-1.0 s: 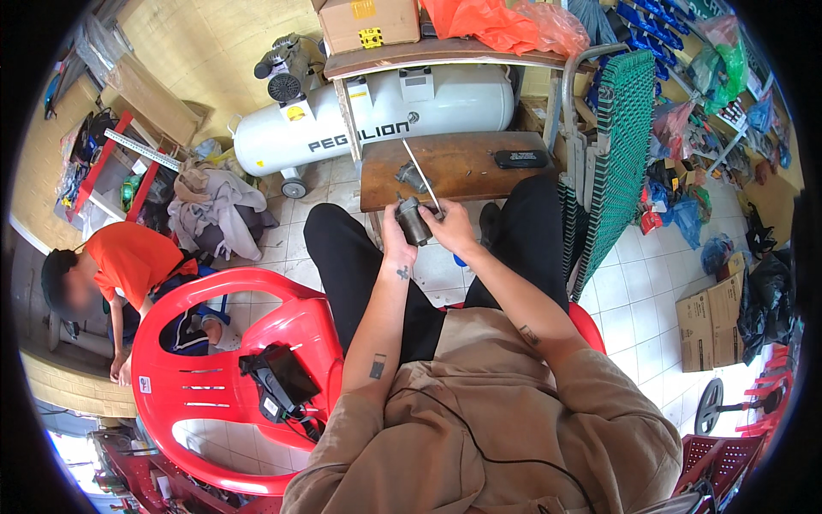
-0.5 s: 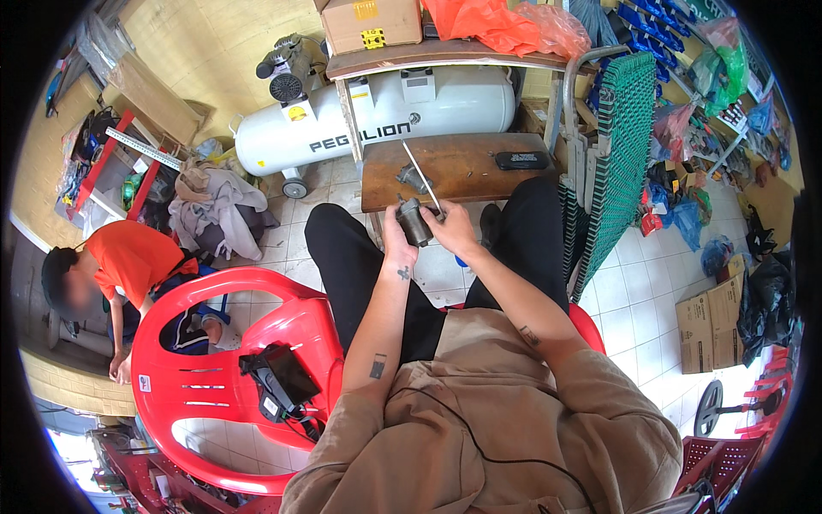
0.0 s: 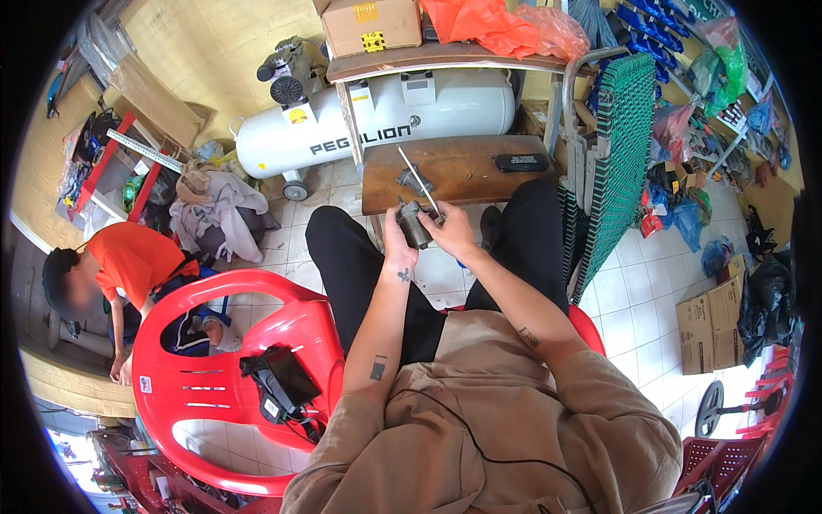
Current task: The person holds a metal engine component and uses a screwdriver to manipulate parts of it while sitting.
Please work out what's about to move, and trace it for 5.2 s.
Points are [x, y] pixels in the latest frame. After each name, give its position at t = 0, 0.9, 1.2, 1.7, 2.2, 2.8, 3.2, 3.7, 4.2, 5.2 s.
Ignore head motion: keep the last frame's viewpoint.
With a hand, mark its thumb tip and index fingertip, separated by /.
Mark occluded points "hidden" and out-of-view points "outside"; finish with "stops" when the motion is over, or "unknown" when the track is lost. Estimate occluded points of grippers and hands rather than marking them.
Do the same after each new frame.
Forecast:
cylindrical metal engine component: [412, 225] [405, 219] [396, 218] [383, 216] stops
long screwdriver with blue handle: [434, 206] [444, 196] [457, 201] [445, 219] [443, 220] [441, 221] [442, 225] stops
left hand: [395, 207]/[411, 204] [395, 199]/[398, 199] [393, 199]/[388, 197] [376, 198]/[374, 197] stops
right hand: [421, 217]/[428, 213] [439, 195]/[435, 203] [455, 199]/[449, 198] [450, 222]/[448, 219] [446, 223]/[445, 218] [445, 224]/[442, 219] [444, 233]/[446, 222] [441, 233]/[442, 232] stops

